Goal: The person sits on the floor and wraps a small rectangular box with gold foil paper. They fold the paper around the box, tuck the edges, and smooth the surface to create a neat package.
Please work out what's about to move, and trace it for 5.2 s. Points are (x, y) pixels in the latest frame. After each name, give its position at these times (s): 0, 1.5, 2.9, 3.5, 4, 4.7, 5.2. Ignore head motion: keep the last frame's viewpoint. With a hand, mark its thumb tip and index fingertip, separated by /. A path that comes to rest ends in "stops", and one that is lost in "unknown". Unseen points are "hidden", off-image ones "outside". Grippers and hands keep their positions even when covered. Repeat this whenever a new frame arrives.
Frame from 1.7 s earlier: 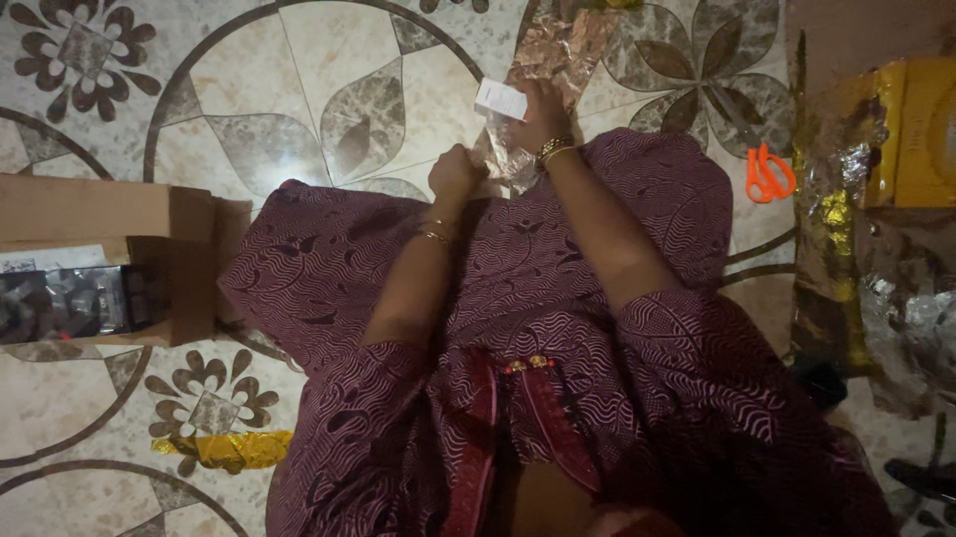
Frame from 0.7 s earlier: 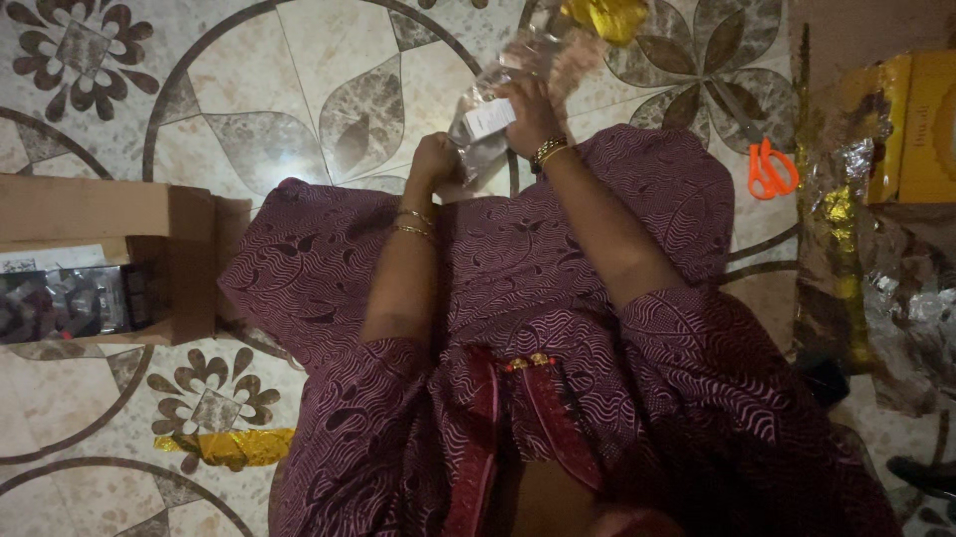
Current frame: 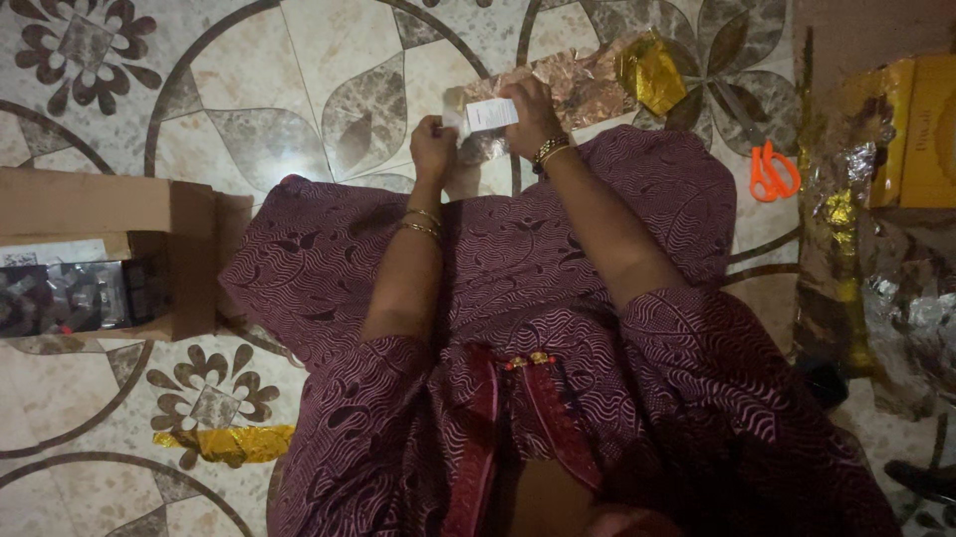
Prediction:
small white box: (491, 115) (490, 111) (500, 100) stops
left hand: (453, 123)/(448, 117) (455, 119)/(441, 110) (502, 137)/(489, 111) (471, 121)/(466, 102) (485, 131)/(481, 126) (483, 139)/(482, 115) (480, 145)/(480, 110)
right hand: (518, 120)/(504, 94) (515, 122)/(505, 78) (506, 132)/(480, 90) (512, 125)/(486, 103) (547, 96)/(554, 60) (658, 76)/(679, 82) (633, 34)/(643, 40)

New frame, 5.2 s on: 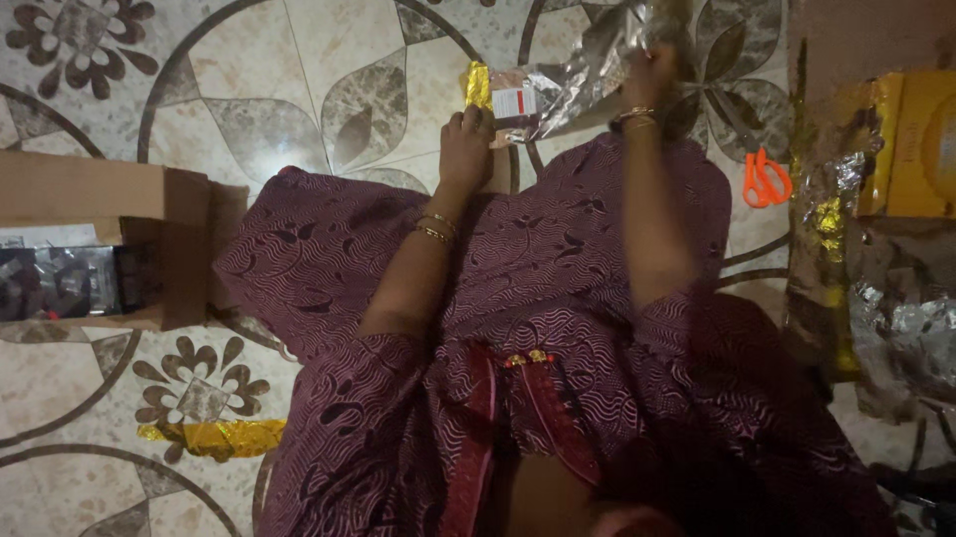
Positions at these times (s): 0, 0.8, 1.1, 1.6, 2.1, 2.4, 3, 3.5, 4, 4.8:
gold foil wrapping sheet: (577, 82) (502, 48) (477, 72) (471, 74) (464, 90) (468, 89) (469, 90) (471, 89) (474, 92) (463, 83)
left hand: (484, 145)/(486, 110) (487, 148)/(490, 108) (487, 135)/(485, 104) (485, 133)/(483, 98) (475, 103)/(474, 107) (481, 117)/(482, 107) (489, 123)/(470, 98) (462, 86)/(460, 84) (450, 92)/(444, 99) (487, 106)/(482, 88)
right hand: (639, 41)/(648, 47) (518, 139)/(544, 66) (509, 143)/(533, 63) (516, 138)/(515, 77) (510, 145)/(498, 79) (519, 126)/(510, 76) (501, 128)/(481, 110) (489, 170)/(477, 118) (489, 173)/(477, 117) (493, 173)/(496, 133)

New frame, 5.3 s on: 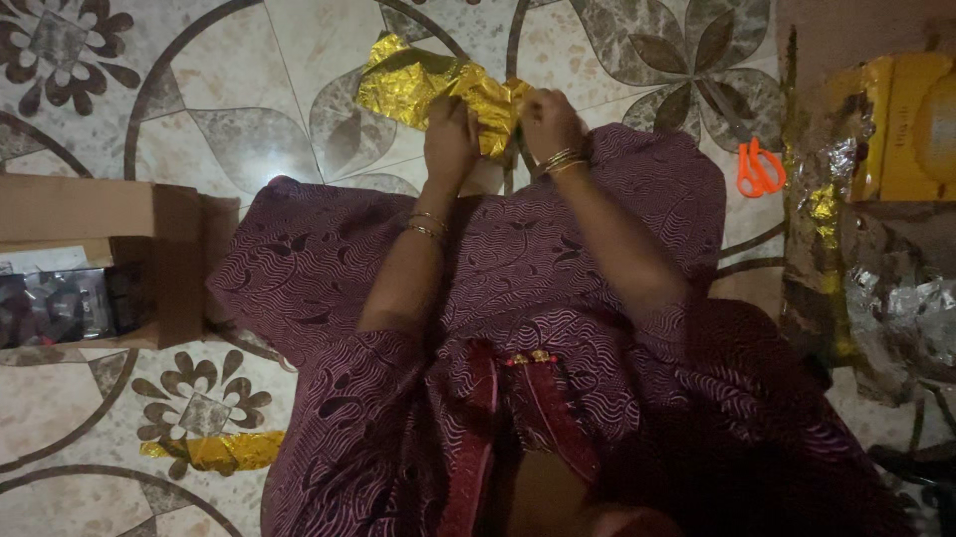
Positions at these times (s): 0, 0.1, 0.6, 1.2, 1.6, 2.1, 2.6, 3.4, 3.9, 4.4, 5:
gold foil wrapping sheet: (445, 92) (447, 92) (458, 104) (461, 97) (488, 85) (482, 76) (462, 84) (471, 74) (466, 85) (482, 97) (478, 107)
left hand: (475, 115)/(466, 99) (474, 118)/(466, 98) (461, 106)/(451, 86) (465, 112)/(449, 94) (466, 109)/(450, 84) (456, 128)/(434, 77) (434, 110)/(433, 103) (464, 120)/(436, 91) (455, 112)/(441, 101) (430, 107)/(467, 99) (439, 103)/(438, 90)
right hand: (519, 113)/(522, 107) (530, 112)/(531, 113) (508, 126)/(517, 123) (506, 116)/(514, 104) (520, 102)/(532, 74) (526, 99)/(536, 54) (544, 64)/(555, 42) (547, 72)/(555, 59) (535, 83)/(545, 67) (514, 93)/(526, 82) (512, 119)/(476, 98)

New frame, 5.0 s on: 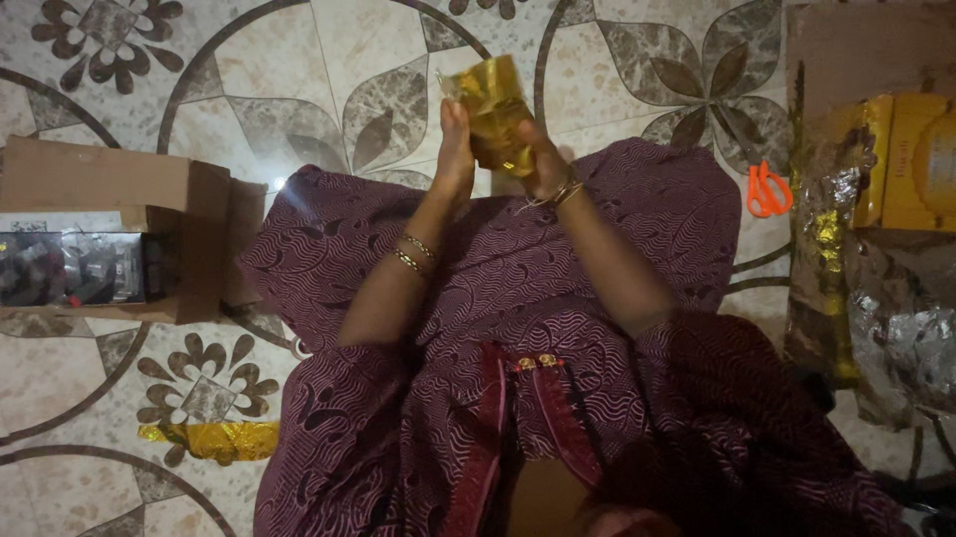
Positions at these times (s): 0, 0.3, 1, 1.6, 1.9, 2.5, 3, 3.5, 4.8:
gold foil wrapping sheet: (493, 110) (506, 100) (475, 91) (463, 83) (469, 83) (491, 100) (497, 102) (496, 103) (488, 96)
left hand: (456, 104)/(456, 93) (478, 108)/(490, 109) (445, 99)/(460, 95) (436, 98)/(448, 94) (444, 102)/(449, 101) (467, 112)/(464, 121) (478, 125)/(474, 119) (478, 125)/(474, 119) (459, 115)/(471, 109)
right hand: (525, 123)/(492, 102) (576, 89)/(505, 81) (536, 116)/(547, 74) (536, 114)/(536, 97) (543, 113)/(540, 104) (538, 84)/(542, 68) (536, 104)/(547, 78) (539, 106)/(545, 80) (544, 105)/(544, 76)

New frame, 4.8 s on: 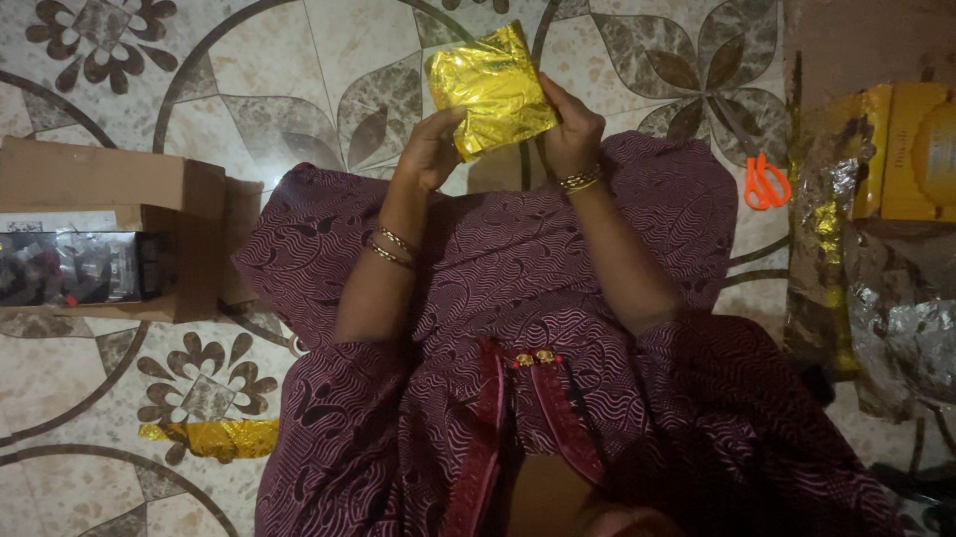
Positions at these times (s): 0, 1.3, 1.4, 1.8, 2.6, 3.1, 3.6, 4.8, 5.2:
gold foil wrapping sheet: (490, 91) (482, 83) (483, 86) (488, 95) (477, 121) (488, 111) (490, 124) (472, 113) (501, 115)
left hand: (461, 111)/(473, 104) (455, 102)/(464, 98) (462, 105)/(466, 105) (481, 120)/(471, 115) (479, 124)/(463, 136) (464, 121)/(452, 100) (486, 138)/(489, 108) (476, 129)/(471, 104) (481, 139)/(483, 113)
right hand: (547, 101)/(547, 71) (537, 119)/(559, 81) (546, 102)/(559, 64) (508, 122)/(518, 86) (479, 156)/(490, 105) (493, 135)/(510, 94) (499, 144)/(494, 121) (450, 128)/(454, 81) (159, 306)/(54, 252)

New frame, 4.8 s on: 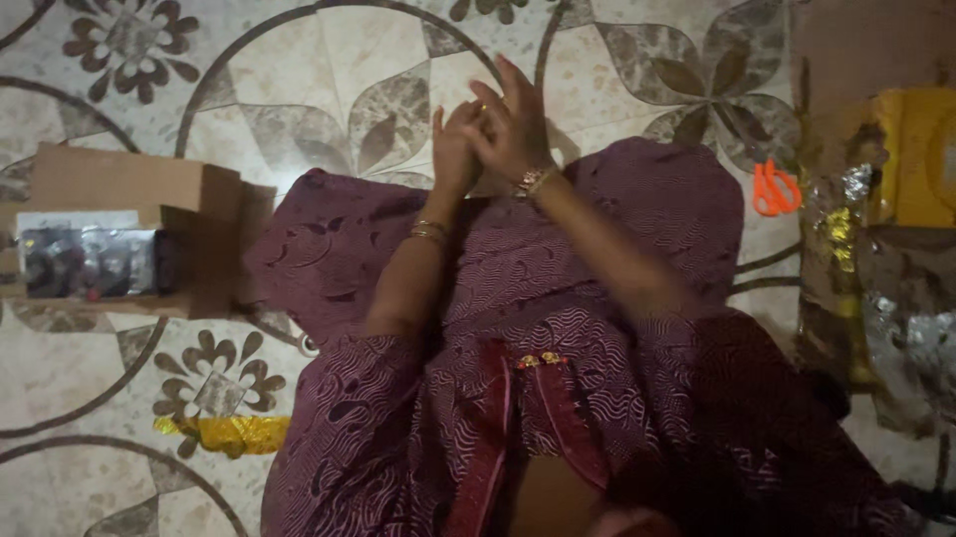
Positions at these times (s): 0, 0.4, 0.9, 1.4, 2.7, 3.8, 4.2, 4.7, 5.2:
gold foil wrapping sheet: (485, 116) (514, 118) (522, 108) (530, 112) (512, 127) (527, 123) stops
black tape dispenser: (96, 261) (96, 261) (117, 257) (171, 197) (737, 59) (734, 54) stops
left hand: (489, 132)/(484, 108) (495, 142)/(496, 117) (485, 144)/(490, 122) (501, 140)/(505, 117) (491, 151)/(494, 122) (505, 149)/(509, 121) (502, 148)/(512, 119) (506, 144)/(510, 119) (509, 138)/(513, 120)
right hand: (463, 131)/(467, 86) (185, 304)/(90, 252) (191, 301)/(118, 218) (229, 215)/(221, 123) (687, 97)/(771, 62) (726, 70)/(736, 58) (733, 64)/(733, 67) (725, 52)/(726, 49) (582, 91)/(577, 88)

